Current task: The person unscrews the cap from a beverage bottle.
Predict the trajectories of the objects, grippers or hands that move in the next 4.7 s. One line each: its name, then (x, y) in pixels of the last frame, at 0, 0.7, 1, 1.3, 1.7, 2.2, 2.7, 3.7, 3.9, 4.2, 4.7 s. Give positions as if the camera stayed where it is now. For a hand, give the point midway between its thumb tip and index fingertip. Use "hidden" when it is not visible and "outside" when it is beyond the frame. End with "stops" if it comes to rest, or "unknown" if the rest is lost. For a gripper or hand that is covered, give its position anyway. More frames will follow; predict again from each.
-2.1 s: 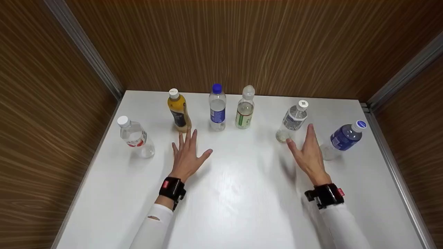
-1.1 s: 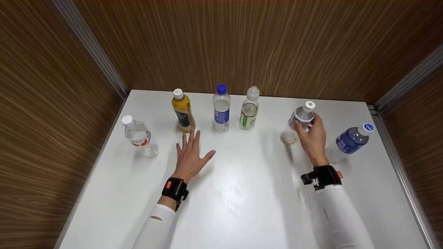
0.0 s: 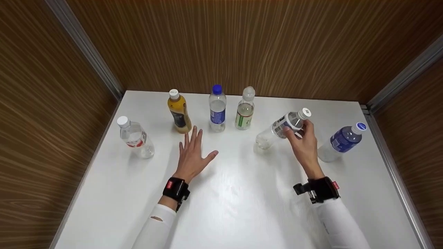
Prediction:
clear water bottle with white and blue label: (281, 129) (262, 135) (255, 138) (252, 139) (251, 140) (248, 142) (245, 146) (243, 150) stops
small white bottle cap: (305, 113) (289, 119) (281, 122) (273, 125) (270, 127) (268, 128) (267, 132) hidden hidden hidden (265, 138)
right hand: (297, 122) (278, 126) (271, 129) (264, 132) (261, 134) (263, 134) (277, 125) (268, 133) (268, 135) (266, 136) (271, 131)

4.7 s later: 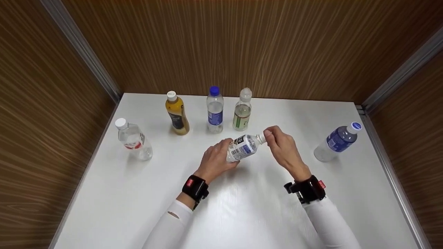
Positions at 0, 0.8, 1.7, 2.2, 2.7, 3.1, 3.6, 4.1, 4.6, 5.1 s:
right hand: (268, 132) (263, 137) (265, 133) (266, 136) (265, 138) (265, 139) (265, 135) (264, 138) stops

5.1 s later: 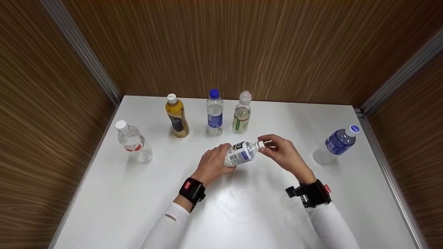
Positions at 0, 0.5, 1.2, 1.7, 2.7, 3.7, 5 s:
clear water bottle with white and blue label: (237, 154) (237, 155) (233, 151) (234, 150) (234, 146) (244, 141) (276, 130)
small white bottle cap: (260, 145) (261, 146) (267, 155) (266, 166) (267, 170) stops
left hand: (237, 155) (236, 156) (232, 153) (233, 152) (235, 148) (245, 144) (221, 146)
right hand: (262, 143) (264, 145) (268, 154) (270, 167) (269, 170) (259, 137) (286, 122)

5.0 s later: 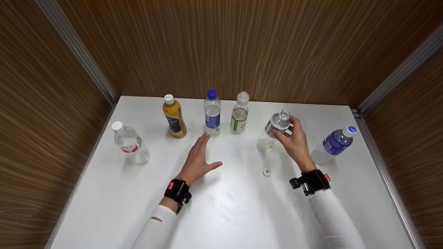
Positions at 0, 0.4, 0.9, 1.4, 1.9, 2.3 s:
clear water bottle with white and blue label: (274, 131) (280, 126) stops
left hand: (219, 147) (214, 148) (213, 147) (211, 146) stops
right hand: (283, 122) (289, 117) (291, 118) (299, 115) (272, 110) (254, 102)

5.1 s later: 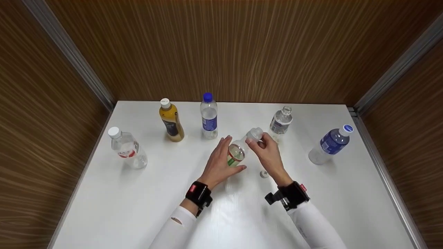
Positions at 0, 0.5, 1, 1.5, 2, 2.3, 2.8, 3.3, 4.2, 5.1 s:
clear bottle with green label: (237, 151) (236, 154) (236, 155) (235, 156) (234, 159) (234, 160) (231, 156) stops
large translucent bottle cap: (255, 135) (255, 139) (260, 143) (259, 145) (259, 145) (256, 145) (257, 144) (259, 148) (258, 146) (255, 149)
left hand: (242, 149) (242, 153) (241, 154) (240, 156) (240, 159) (242, 161) (236, 155) stops
right hand: (252, 135) (255, 137) (260, 137) (258, 141) (257, 143) (255, 144) (257, 140) (255, 145) (255, 140) (253, 148)

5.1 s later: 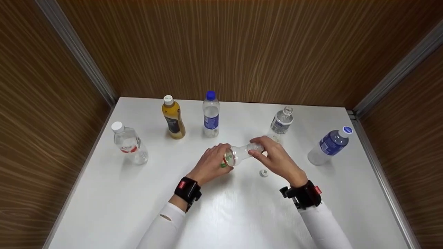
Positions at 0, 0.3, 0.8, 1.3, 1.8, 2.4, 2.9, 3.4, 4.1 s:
large translucent bottle cap: (256, 147) (254, 148) (260, 148) (261, 146) (269, 150) (278, 168) (277, 172) (278, 172) hidden
right hand: (254, 146) (253, 147) (258, 144) (259, 144) (268, 150) (279, 166) (280, 171) (279, 172) (253, 145)

